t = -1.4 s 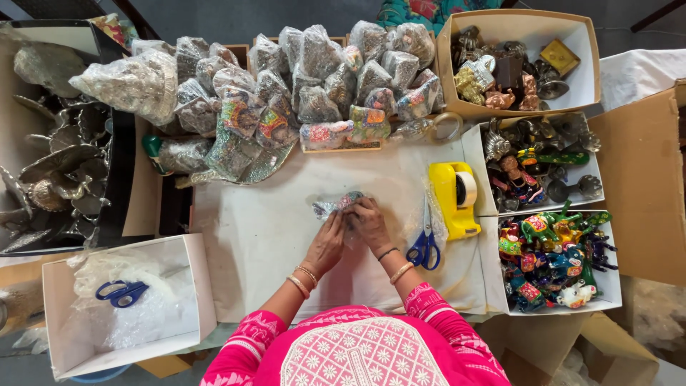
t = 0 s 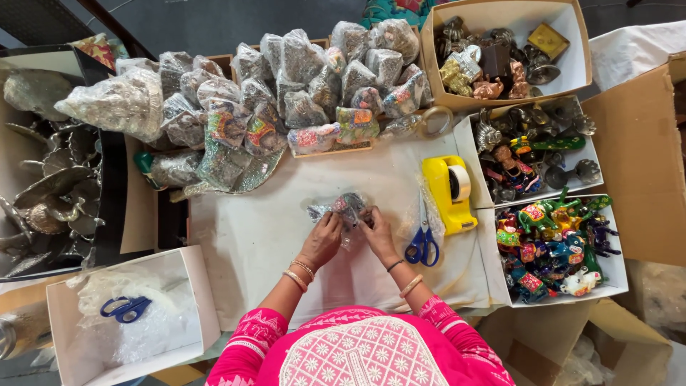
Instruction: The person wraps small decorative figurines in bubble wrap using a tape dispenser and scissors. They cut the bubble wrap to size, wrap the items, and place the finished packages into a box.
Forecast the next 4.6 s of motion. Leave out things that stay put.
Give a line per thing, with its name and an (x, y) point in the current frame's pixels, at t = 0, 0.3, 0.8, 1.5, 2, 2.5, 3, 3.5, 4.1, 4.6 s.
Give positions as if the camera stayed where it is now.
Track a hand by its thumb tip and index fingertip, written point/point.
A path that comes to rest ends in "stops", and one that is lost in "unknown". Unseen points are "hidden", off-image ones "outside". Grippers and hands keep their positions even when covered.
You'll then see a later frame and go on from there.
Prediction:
right hand: (359, 220)/(362, 213) (367, 234)/(365, 227) (360, 236)/(358, 233) (370, 230)/(363, 223) (359, 239)/(356, 227) (465, 232)/(468, 226) (467, 213)/(472, 212) (474, 217)/(474, 217) (475, 225)/(485, 219) (472, 230)/(477, 230)

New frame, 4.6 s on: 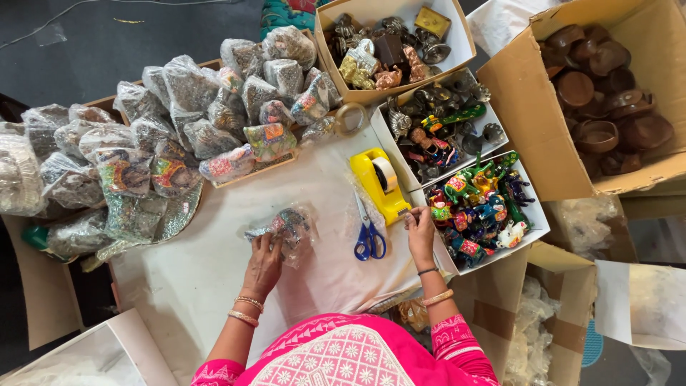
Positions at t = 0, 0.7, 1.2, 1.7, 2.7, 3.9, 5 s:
left hand: (277, 256)/(281, 236) (277, 257)/(281, 237) (277, 259)/(279, 237) (278, 258)/(281, 240) (278, 260)/(277, 241) (275, 227)/(270, 221) (288, 240)/(292, 217)
right hand: (408, 214)/(412, 212) (408, 219)/(409, 216) (407, 216)/(407, 214) (394, 233)/(397, 231) (275, 235)/(274, 230) (284, 230)/(276, 219) (293, 242)/(291, 237)

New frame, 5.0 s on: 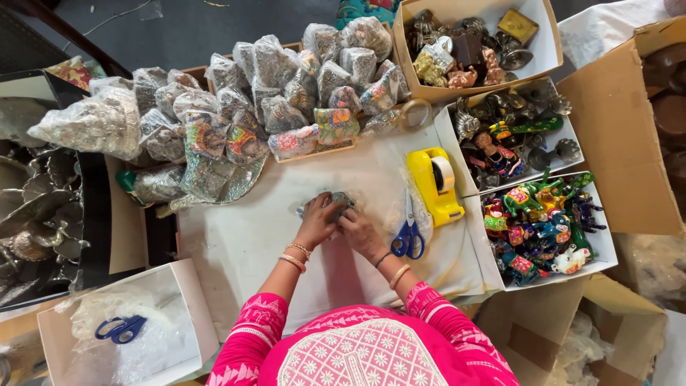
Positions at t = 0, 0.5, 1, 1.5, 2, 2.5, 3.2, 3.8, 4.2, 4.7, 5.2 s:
left hand: (334, 224)/(342, 203) (338, 219)/(345, 209) (344, 216)/(348, 204) (343, 221)/(350, 209) (343, 219)/(346, 206) (345, 219)/(347, 198) (346, 216)/(346, 198) stops
right hand: (339, 227)/(339, 222) (362, 210)/(366, 197) (356, 214)/(356, 209) (362, 218)/(360, 205) (351, 200)/(349, 196) (355, 218)/(350, 202) (370, 226)/(367, 212) (357, 213)/(358, 213) (354, 218)/(351, 209) (351, 206)/(357, 201) (348, 241)/(346, 224)

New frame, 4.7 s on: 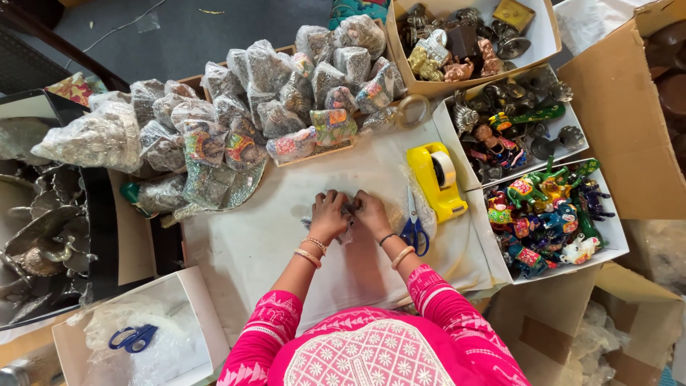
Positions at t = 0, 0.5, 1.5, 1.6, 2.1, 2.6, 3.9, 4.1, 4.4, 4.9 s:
right hand: (353, 206)/(357, 202) (350, 241)/(347, 225) (350, 222)/(353, 209) (350, 221)/(353, 208) (352, 229)/(361, 216) (352, 227)/(358, 211) (354, 206)/(353, 197) (352, 204)/(354, 199) (353, 204)/(351, 196) (355, 210)/(349, 202)

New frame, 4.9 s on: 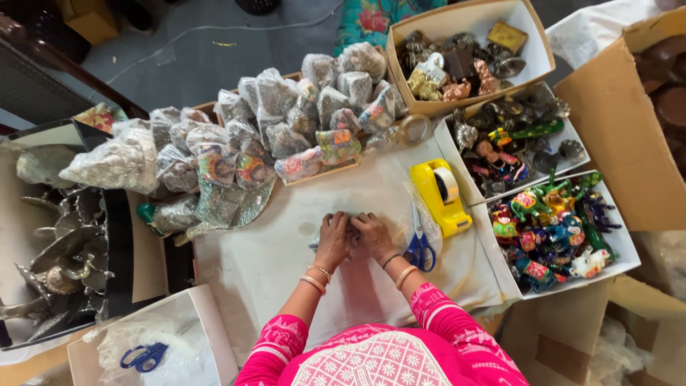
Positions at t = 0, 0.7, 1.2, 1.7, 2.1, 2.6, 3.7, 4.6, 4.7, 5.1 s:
right hand: (358, 228)/(352, 221) (352, 224)/(349, 218) (356, 213)/(354, 213) (352, 219)/(354, 216) (356, 225)/(354, 219) (356, 222)/(357, 215) (461, 213)/(466, 213) (471, 235)/(476, 235) (469, 237)/(474, 237) (467, 235)/(467, 236)

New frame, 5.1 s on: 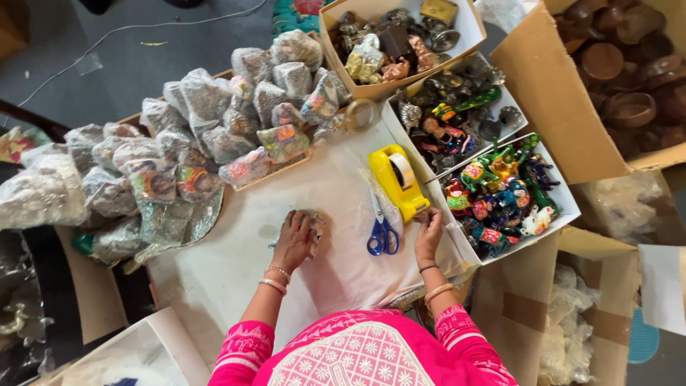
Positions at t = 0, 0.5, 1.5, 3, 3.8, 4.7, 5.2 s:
small painted figurine in bubble wrap: (305, 231) (304, 230) (303, 230) (298, 232) (298, 231) (293, 236) (291, 235)
left hand: (312, 233)/(309, 217) (313, 232)/(309, 216) (312, 232)/(307, 216) (305, 234)/(300, 216) (306, 234)/(299, 214) (299, 260)/(296, 244) (297, 262)/(303, 244)
right hand: (424, 210)/(425, 211) (423, 210)/(424, 211) (425, 211)/(422, 210) (306, 219)/(311, 211) (310, 216)/(311, 214) (311, 224)/(315, 226) (316, 228)/(318, 217)

